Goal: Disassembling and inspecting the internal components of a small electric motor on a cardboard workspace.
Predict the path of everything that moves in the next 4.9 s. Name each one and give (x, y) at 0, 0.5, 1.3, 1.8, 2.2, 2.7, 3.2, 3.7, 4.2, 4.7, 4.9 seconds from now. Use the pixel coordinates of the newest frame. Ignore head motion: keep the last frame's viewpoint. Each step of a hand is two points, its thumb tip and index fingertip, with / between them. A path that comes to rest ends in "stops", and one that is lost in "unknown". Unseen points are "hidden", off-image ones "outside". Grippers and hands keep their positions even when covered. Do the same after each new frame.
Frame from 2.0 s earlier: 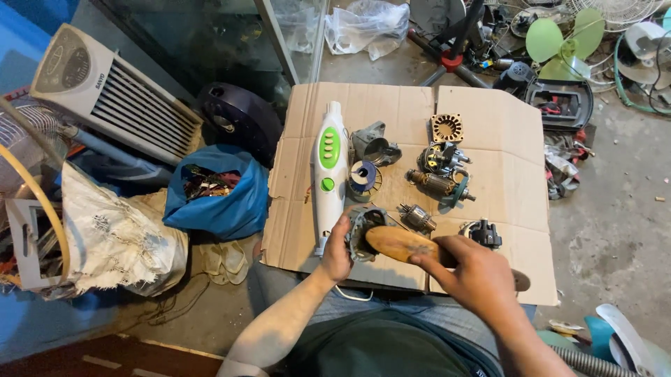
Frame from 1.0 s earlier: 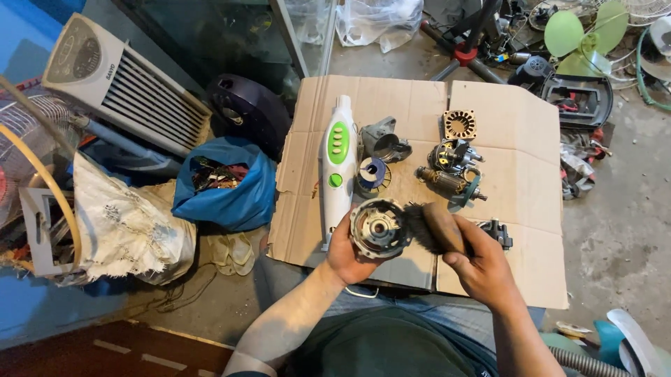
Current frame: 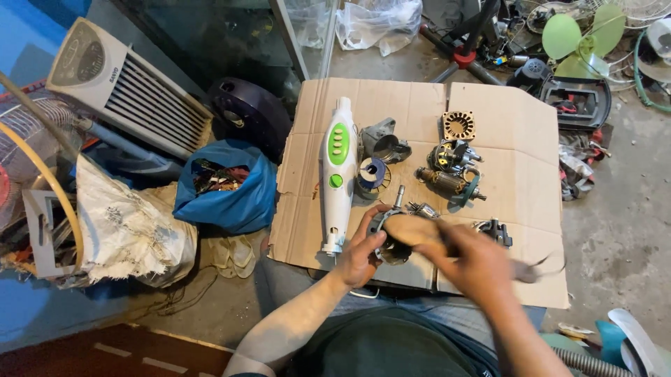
wooden-handled black bristle brush: (442, 241) (452, 244) (461, 231) (443, 240) (427, 250) (425, 245) (417, 261) (417, 257) (414, 259) (438, 244) (441, 236)
silver motor end housing with side pin: (390, 235) (387, 235) (384, 240) (385, 251) (381, 247) (371, 231) (372, 231) (371, 232) (372, 234) (366, 236) (371, 238)
left hand: (381, 230)/(386, 205) (369, 221)/(386, 205) (360, 206)/(385, 214) (369, 215)/(393, 236) (365, 214)/(385, 225) (362, 214)/(375, 206) (370, 226)/(381, 205) (350, 207)/(380, 207) (348, 217)/(373, 212) (336, 209)/(366, 209) (342, 206)/(372, 208)
right hand: (420, 249)/(436, 223) (429, 256)/(449, 220) (438, 233)/(458, 217) (418, 248)/(428, 223) (407, 266)/(417, 234) (406, 251)/(425, 228) (407, 270)/(414, 244) (397, 270)/(410, 240) (391, 272)/(411, 244) (457, 250)/(443, 236) (446, 244)/(440, 224)

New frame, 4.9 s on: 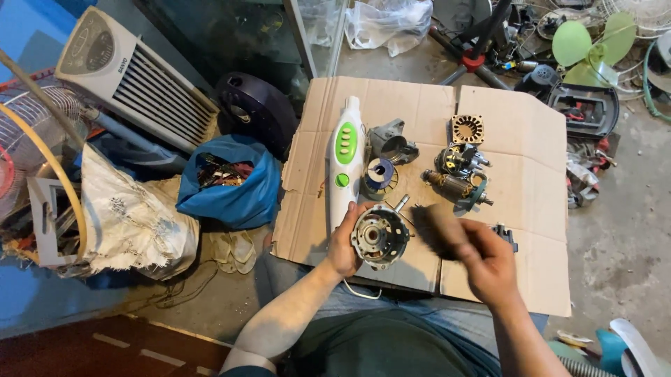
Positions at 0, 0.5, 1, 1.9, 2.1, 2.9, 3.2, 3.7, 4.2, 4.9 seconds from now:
wooden-handled black bristle brush: (449, 237) (455, 239) (490, 208) (433, 203) (436, 202) (456, 223) (478, 232) (429, 241) (418, 250) (433, 251)
silver motor end housing with side pin: (379, 236) (376, 235) (377, 240) (372, 239) (372, 241) (365, 236) stops
small cylindrical motor rotor: (431, 216) (431, 216) (431, 216) hidden hidden (413, 222) (393, 225) (385, 250) hidden hidden
left hand: (349, 203)/(380, 207) (359, 210)/(386, 208) (388, 254)/(383, 228) (394, 254)/(372, 228) (395, 257)/(372, 225) (419, 240)/(411, 214) (382, 214)/(402, 218) (372, 214)/(394, 239) (397, 252)/(400, 238) (396, 245)/(411, 248)
right hand: (453, 245)/(448, 225) (433, 243)/(459, 235) (468, 229)/(493, 228) (424, 226)/(445, 213) (425, 224)/(446, 214) (422, 237)/(437, 242) (429, 247)/(453, 225) (429, 264)/(441, 224) (406, 276)/(429, 228) (423, 275)/(446, 229)

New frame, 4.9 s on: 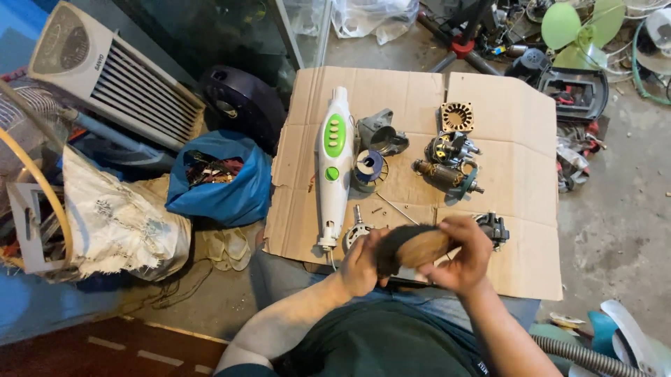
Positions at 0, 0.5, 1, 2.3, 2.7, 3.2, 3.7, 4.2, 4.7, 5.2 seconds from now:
wooden-handled black bristle brush: (425, 248) (422, 253) (419, 241) (411, 243) (441, 197) (426, 187) (425, 185) (435, 194) stops
silver motor end housing with side pin: (358, 237) (358, 237) (358, 237) (358, 237) (358, 237) (358, 237) (358, 237) (358, 237) (366, 234) (383, 236)
small cylindrical motor rotor: hidden (378, 261) (382, 256) (378, 249) (376, 247) (373, 246) (384, 238) (394, 237) (434, 231) (455, 233)
left hand: (388, 243)/(402, 246) (371, 237)/(391, 239) (361, 223)/(393, 250) (379, 250)/(386, 225) (359, 214)/(392, 256) (360, 216)/(382, 256) (390, 237)/(390, 238) (405, 248)/(393, 233) (377, 258)/(373, 209) (375, 246)/(381, 213)
right hand: (414, 273)/(438, 226) (414, 269)/(434, 228) (414, 261)/(430, 221) (402, 262)/(421, 231) (439, 208)/(455, 197) (435, 200)/(435, 191) (426, 209)/(432, 195) (422, 218)/(424, 208) (435, 237)/(441, 214) (456, 242)/(464, 212)

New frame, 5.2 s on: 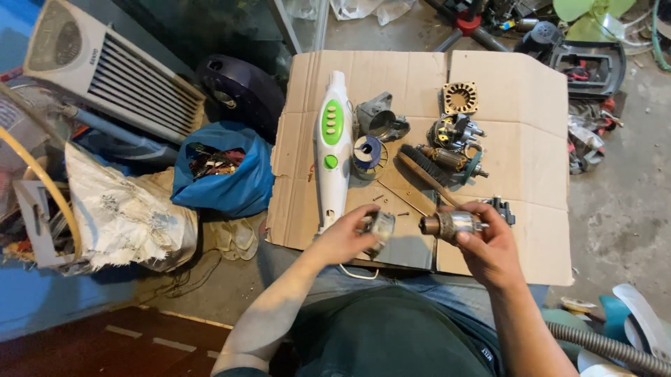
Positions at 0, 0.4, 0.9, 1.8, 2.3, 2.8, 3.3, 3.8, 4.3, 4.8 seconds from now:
silver motor end housing with side pin: (379, 230) (389, 231) (389, 225) (395, 226) (400, 229) (402, 234) (387, 213) (388, 227) (385, 223) (381, 223)
small cylindrical motor rotor: (453, 225) (426, 241) (440, 237) (414, 236) (431, 241) (425, 240) (418, 238) (416, 226) (404, 232) (390, 233)
left hand: (373, 241)/(379, 208) (365, 221)/(393, 206) (365, 216)/(390, 201) (381, 223)/(399, 203) (401, 263)/(398, 210) (412, 277)/(404, 211) (375, 212)/(381, 198) (373, 206)/(393, 202) (383, 211)/(381, 204) (406, 259)/(385, 211)
right hand: (454, 234)/(462, 204) (428, 268)/(443, 234) (449, 239)/(438, 208) (400, 251)/(413, 222) (413, 250)/(420, 226) (418, 258)/(418, 232) (420, 251)/(424, 223) (406, 247)/(431, 212) (393, 249)/(416, 224) (386, 252)/(401, 229)

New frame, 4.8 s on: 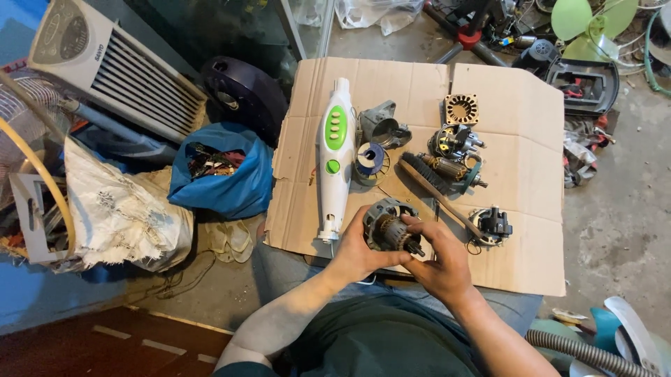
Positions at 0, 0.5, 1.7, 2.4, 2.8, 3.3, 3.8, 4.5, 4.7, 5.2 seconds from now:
silver motor end housing with side pin: (387, 223) (383, 215) (373, 213) (374, 206) (373, 207) (384, 215) (395, 214) (391, 208) (383, 208) (401, 214)
small cylindrical motor rotor: (395, 234) (385, 222) (380, 219) (388, 215) (388, 213) (403, 225) (415, 225) (410, 222) (399, 221) (406, 228)
motor end housing with black gearbox: (491, 224) (491, 224) (505, 200) (446, 228) (424, 234) (430, 234) (437, 232) (433, 236) (423, 240) (414, 241)
left hand: (411, 260)/(390, 211) (391, 237)/(380, 207) (379, 233)/(374, 199) (399, 228)/(369, 196) (399, 227)/(370, 196) (406, 226)/(375, 198) (411, 234)/(386, 199) (419, 273)/(384, 193) (412, 273)/(377, 188) (402, 262)/(405, 212)
right hand: (390, 253)/(407, 230) (419, 242)/(423, 207) (514, 215)/(519, 191) (468, 238)/(450, 207) (436, 254)/(441, 224) (424, 254)/(447, 235) (427, 251)/(449, 230) (425, 256)/(450, 223) (416, 259)/(445, 223) (400, 255)/(413, 216)

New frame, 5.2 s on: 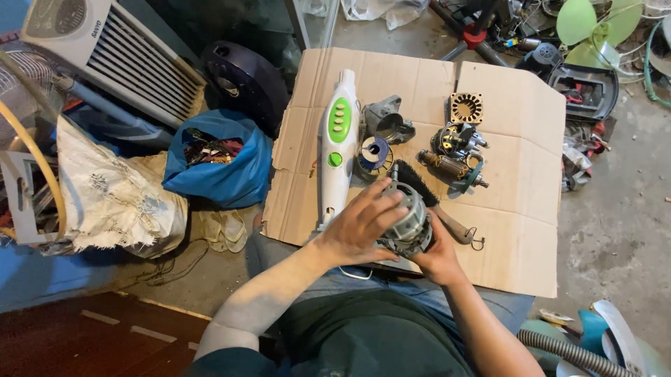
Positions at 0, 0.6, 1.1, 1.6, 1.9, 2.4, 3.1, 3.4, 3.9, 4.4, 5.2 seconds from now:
silver motor end housing with side pin: (403, 210) (398, 217) (381, 204) (366, 199) (349, 197) (357, 203) (366, 208) (363, 206) (354, 214) (346, 218) (337, 203)
small cylindrical motor rotor: (406, 224) (414, 232) (394, 215) (381, 216) (365, 211) (369, 219) (379, 225) (417, 227) (434, 177) (436, 183) (436, 183)
motor end housing with black gearbox: (413, 238) (424, 237) (418, 232) (412, 239) (458, 220) (474, 209) (473, 208) (473, 208) (473, 208) (467, 205) (486, 199)
left hand: (401, 258)/(408, 208) (407, 242)/(399, 203) (398, 221)/(374, 186) (388, 209)/(358, 182) (373, 208)/(342, 179) (380, 221)/(352, 187) (384, 218)/(361, 191) (358, 197)/(356, 187) (326, 196)/(355, 200) (317, 197)/(344, 198) (323, 189)/(333, 183)
right hand: (398, 251)/(412, 213) (405, 254)/(418, 212) (411, 254)/(421, 207) (416, 260)/(417, 208) (457, 240)/(468, 199) (480, 222)/(495, 195) (372, 254)/(386, 211) (406, 237)/(413, 215) (425, 194)/(432, 168) (456, 199)/(474, 177) (482, 216)/(506, 192)

